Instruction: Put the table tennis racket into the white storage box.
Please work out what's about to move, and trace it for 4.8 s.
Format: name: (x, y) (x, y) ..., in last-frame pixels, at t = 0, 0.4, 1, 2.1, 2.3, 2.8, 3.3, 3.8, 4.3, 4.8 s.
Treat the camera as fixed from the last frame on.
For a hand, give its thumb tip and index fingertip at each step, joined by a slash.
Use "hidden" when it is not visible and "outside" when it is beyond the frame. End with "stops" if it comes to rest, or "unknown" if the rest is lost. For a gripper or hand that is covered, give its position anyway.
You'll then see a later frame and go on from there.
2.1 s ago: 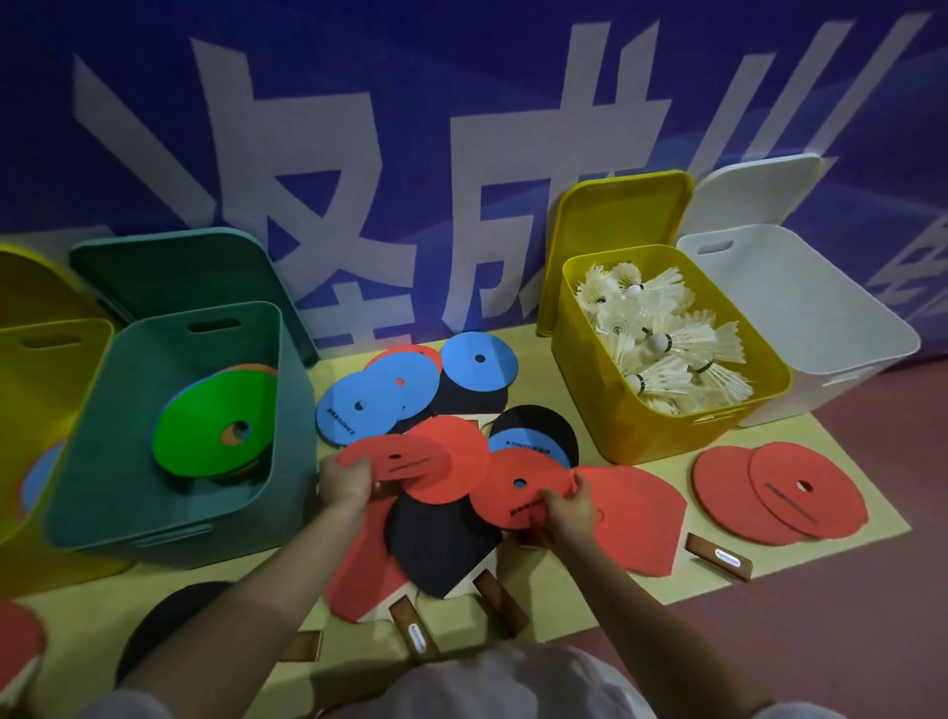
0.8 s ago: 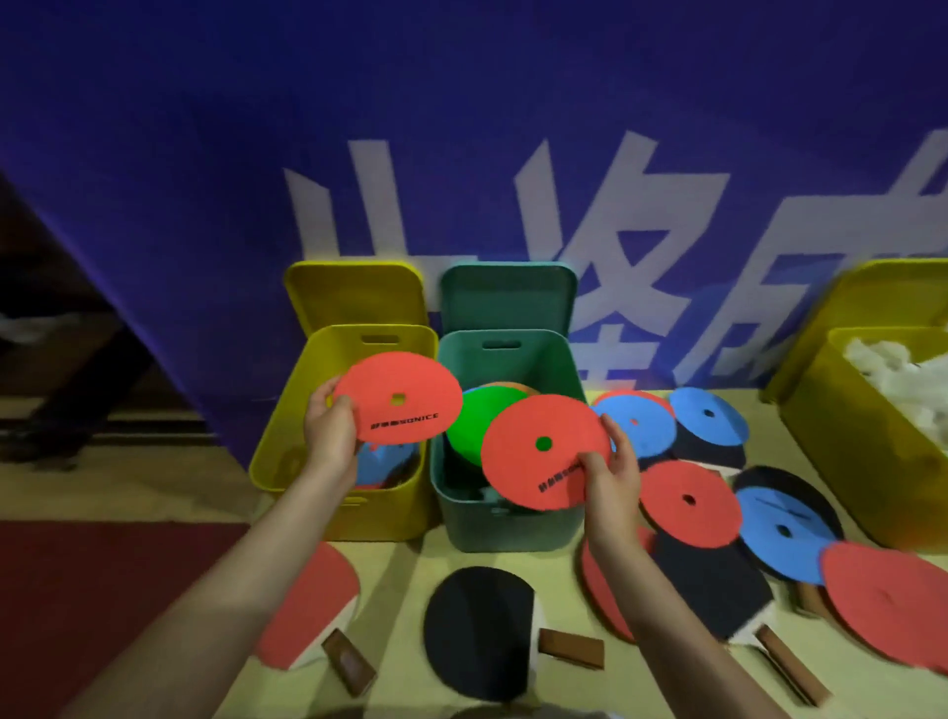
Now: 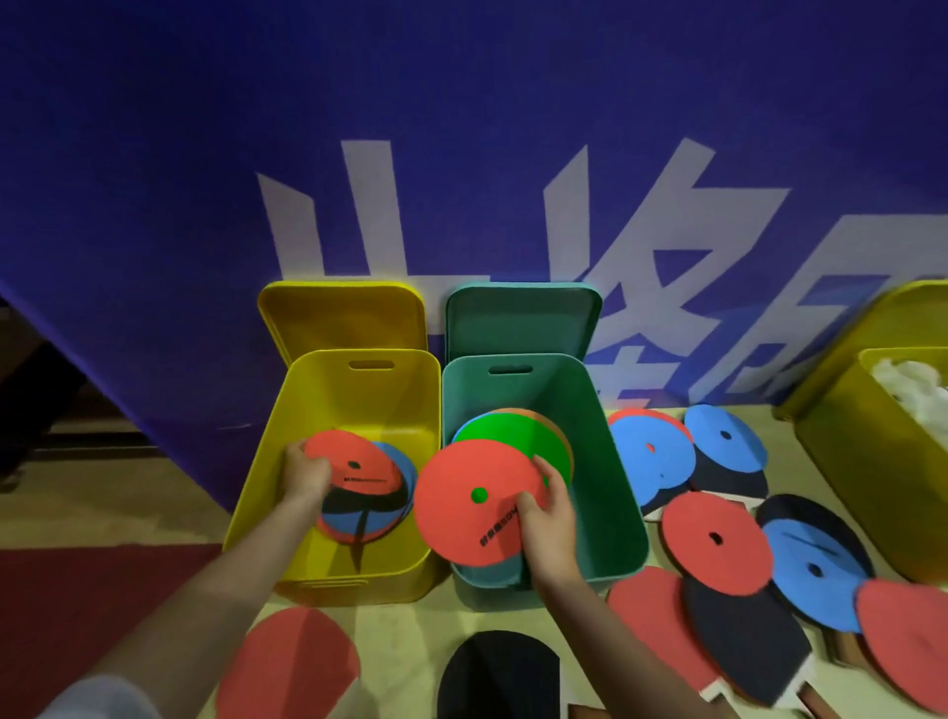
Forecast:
red flat marker disc: (353, 463) (359, 484) (380, 490) hidden hidden hidden hidden hidden hidden hidden
red flat marker disc: (478, 500) (481, 500) (481, 494) (377, 490) (373, 492) stops
red flat marker disc: (917, 635) (917, 635) (917, 635) (917, 635) (917, 635) (917, 635) (917, 635) (887, 634) (877, 640) (889, 649)
left hand: (321, 468)/(314, 443) (335, 490)/(328, 468) (290, 452)/(288, 410) (260, 458)/(261, 421) (264, 457)/(265, 420) (450, 457)/(469, 438) (712, 569)/(731, 547) (715, 567)/(698, 549) (703, 551)/(666, 526) (695, 550)/(679, 520)
right hand: (520, 495)/(528, 455) (523, 495)/(530, 459) (520, 490)/(526, 450) (384, 463)/(407, 445) (375, 451)/(400, 429) (563, 489)/(554, 473) (823, 636)/(813, 616) (928, 621)/outside (916, 630)/(940, 597) (947, 648)/outside

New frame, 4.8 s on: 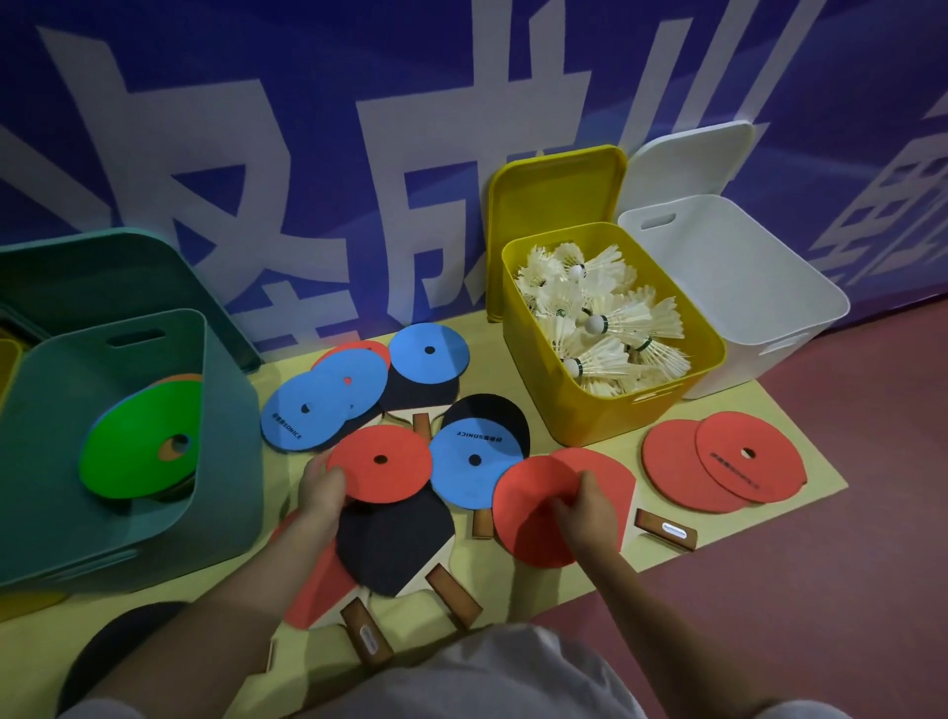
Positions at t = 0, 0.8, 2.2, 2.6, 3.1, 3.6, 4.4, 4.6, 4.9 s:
red flat marker disc: (379, 461) (84, 412) outside outside outside hidden hidden hidden hidden
red flat marker disc: (542, 508) (279, 477) (66, 496) outside outside outside outside stops
left hand: (339, 475)/(338, 449) (41, 425)/(38, 372) outside outside outside outside outside (113, 458)/(113, 434) (326, 488)/(345, 467)
right hand: (555, 499)/(571, 490) (317, 456)/(342, 425) (86, 462)/(104, 432) outside/(11, 398) outside (7, 473)/(21, 453) (74, 429)/(55, 408) (282, 474)/(279, 451) (479, 516)/(489, 493)

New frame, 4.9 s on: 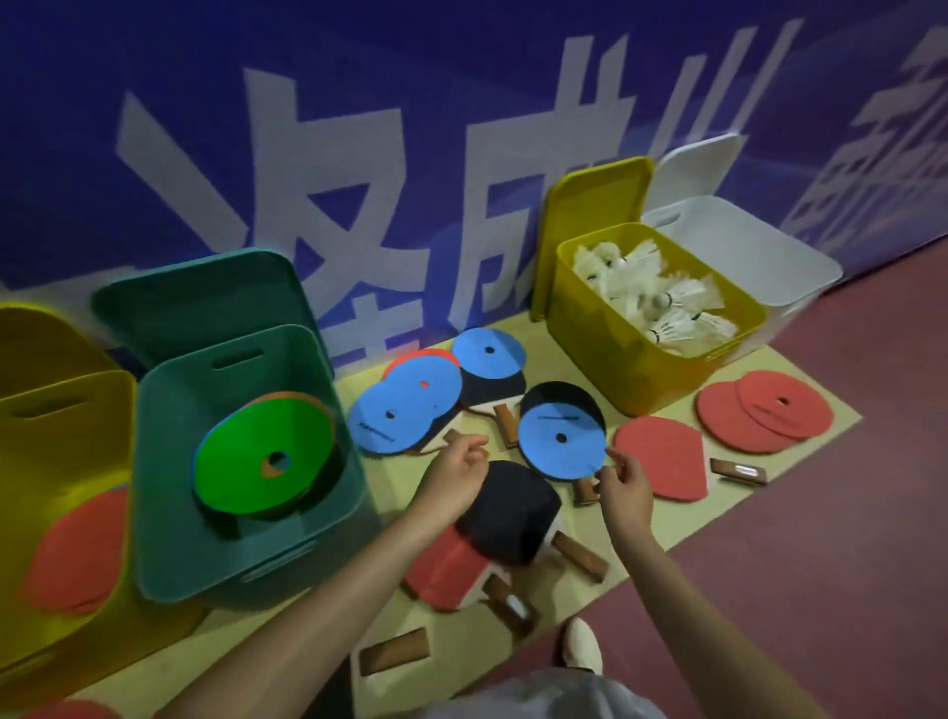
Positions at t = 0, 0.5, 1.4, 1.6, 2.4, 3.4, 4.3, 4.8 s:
blue flat marker disc: (561, 439) (557, 440) (556, 433) (543, 436) (189, 445) (81, 546) outside hidden
red flat marker disc: (784, 403) (798, 391) (745, 419) (718, 441) (341, 455) (253, 469) (80, 546) (100, 532)
left hand: (481, 458)/(488, 440) (552, 448)/(524, 438) (541, 437)/(535, 424) (519, 425)/(513, 410) (93, 458)/(94, 420) (27, 546)/outside outside (13, 485)/outside
right hand: (607, 469)/(607, 450) (776, 412)/(784, 402) (784, 438)/(771, 420) (760, 443)/(749, 422) (403, 431)/(386, 407) (306, 441)/(297, 421) (94, 506)/(117, 506) (187, 439)/(165, 431)

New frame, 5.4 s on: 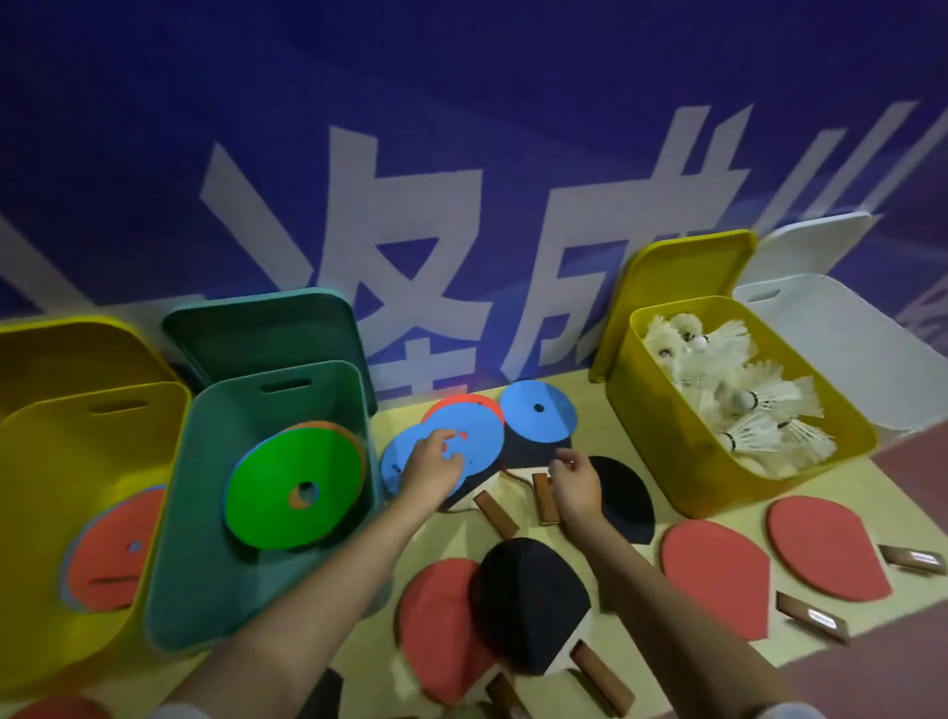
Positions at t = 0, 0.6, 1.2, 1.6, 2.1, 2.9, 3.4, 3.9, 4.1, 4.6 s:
blue flat marker disc: (410, 463) (427, 465) (448, 447) (418, 424) (101, 489) (103, 547) outside outside hidden hidden
blue flat marker disc: (538, 409) (540, 408) (576, 443) (545, 440) (312, 468) (218, 524) (146, 519) (92, 526) (122, 544) (110, 544)
left hand: (454, 456)/(455, 436) (437, 439)/(420, 415) (435, 415)/(435, 404) (380, 402)/(378, 380) (75, 462)/(67, 436) (85, 539)/(82, 523) outside outside outside outside
right hand: (554, 465)/(554, 457) (548, 415)/(577, 416) (609, 451)/(623, 430) (592, 446)/(595, 421) (359, 466)/(366, 429) (269, 510)/(275, 471) (199, 498)/(200, 453) (120, 506)/(144, 476) (147, 523)/(160, 505) (92, 503)/(114, 469)

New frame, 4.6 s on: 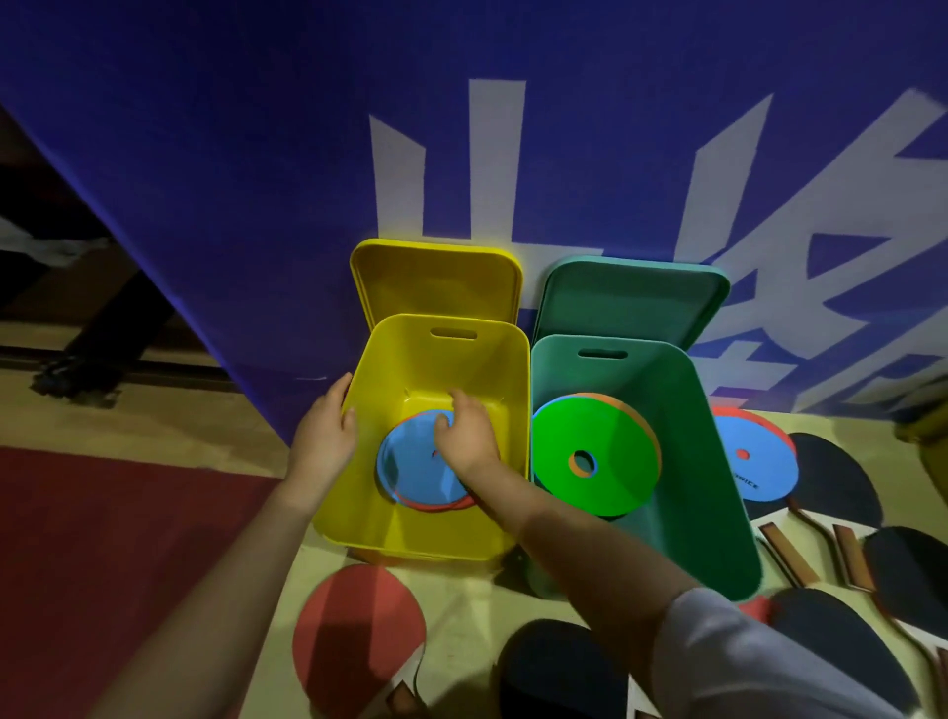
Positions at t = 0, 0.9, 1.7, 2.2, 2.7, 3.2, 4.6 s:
blue flat marker disc: (749, 457) (749, 457) (736, 457) (736, 470) (751, 502) (779, 509) (439, 430)
red flat marker disc: (754, 417) (754, 417) (739, 414) (780, 431) (822, 488) (846, 545) (613, 492)
left hand: (352, 411)/(345, 375) (812, 468)/(815, 445) (728, 464)/(692, 433) (741, 471)/(690, 434) (747, 491)/(726, 459) (770, 477)/(763, 450) (411, 421)/(397, 390)
right hand: (441, 417)/(451, 391) (927, 577)/(918, 565) (781, 423)/(777, 415) (808, 454)/(799, 454) (840, 531)/(836, 518) (907, 559)/(900, 547) (663, 497)/(674, 464)

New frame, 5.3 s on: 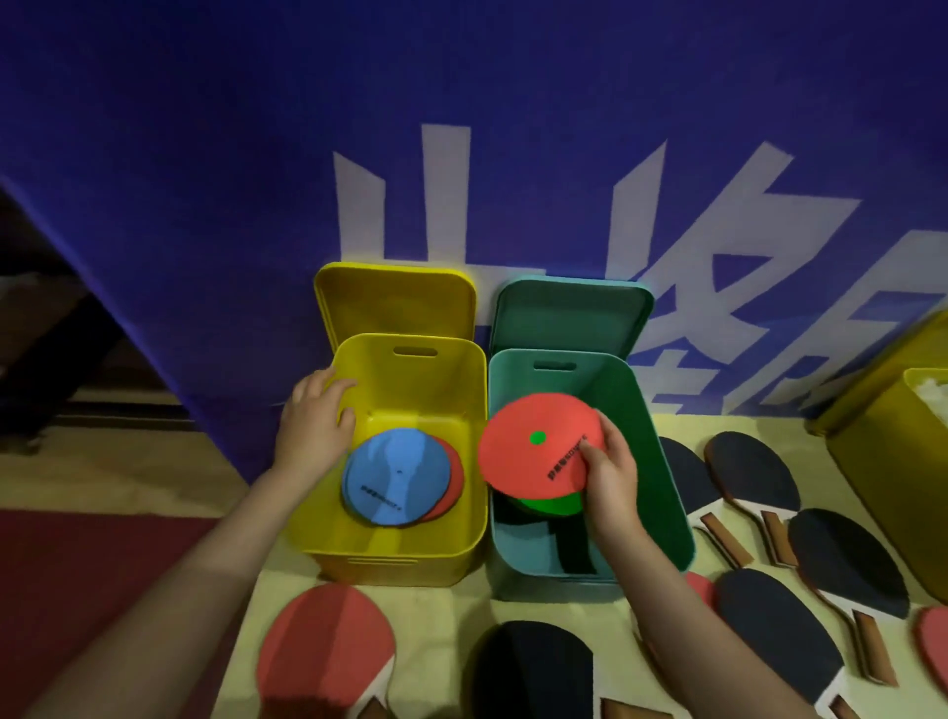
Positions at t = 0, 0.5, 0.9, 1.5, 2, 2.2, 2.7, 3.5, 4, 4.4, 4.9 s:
red flat marker disc: (538, 443) (384, 436) (388, 465) (398, 469) (398, 469) (398, 469) (398, 469) hidden hidden hidden hidden
red table tennis racket: (326, 657) (326, 657) (326, 657) (326, 657) (333, 664) (333, 664) (373, 677) outside outside outside outside
black table tennis racket: (533, 673) (533, 673) (533, 673) (533, 673) (533, 685) (531, 687) outside outside outside outside outside
left hand: (347, 410)/(348, 380) (312, 418)/(317, 392) (311, 416)/(315, 392) (293, 482)/(297, 468) (341, 655)/(276, 638) (346, 666)/(276, 634) (343, 681)/(300, 668) (802, 695)/(766, 645) outside outside outside
right hand: (583, 444)/(591, 412) (409, 419)/(412, 400) (399, 450)/(411, 430) (496, 523)/(473, 520) (555, 704)/(590, 629) (542, 718)/(584, 628) outside/(597, 715) outside outside outside outside

